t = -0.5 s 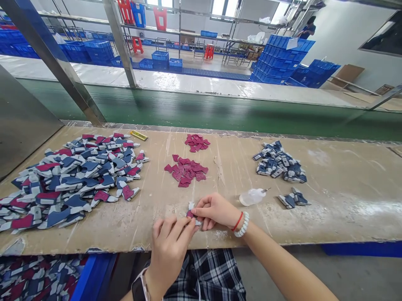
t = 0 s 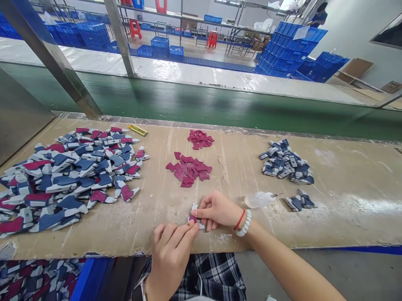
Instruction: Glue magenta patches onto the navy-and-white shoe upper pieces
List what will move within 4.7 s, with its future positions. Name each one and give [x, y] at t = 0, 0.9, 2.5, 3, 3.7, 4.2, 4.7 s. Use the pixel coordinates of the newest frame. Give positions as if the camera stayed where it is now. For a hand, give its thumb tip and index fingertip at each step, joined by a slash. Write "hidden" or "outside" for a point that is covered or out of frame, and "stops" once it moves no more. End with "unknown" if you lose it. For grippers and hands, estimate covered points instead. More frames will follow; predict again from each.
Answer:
navy-and-white shoe upper piece with magenta patch: [195, 217] [194, 222] [171, 255] outside hidden outside outside
left hand: [194, 232]/[200, 227] [187, 233]/[188, 221] [175, 263]/[178, 257] unknown
right hand: [187, 213]/[199, 220] [198, 230]/[193, 229] unknown

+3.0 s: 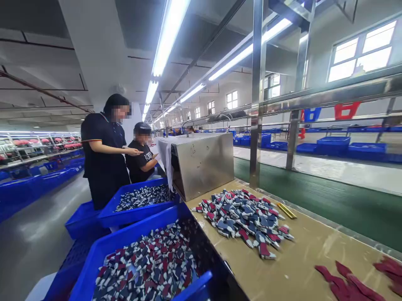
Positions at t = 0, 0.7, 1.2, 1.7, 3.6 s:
navy-and-white shoe upper piece with magenta patch: outside outside outside outside [299, 298]

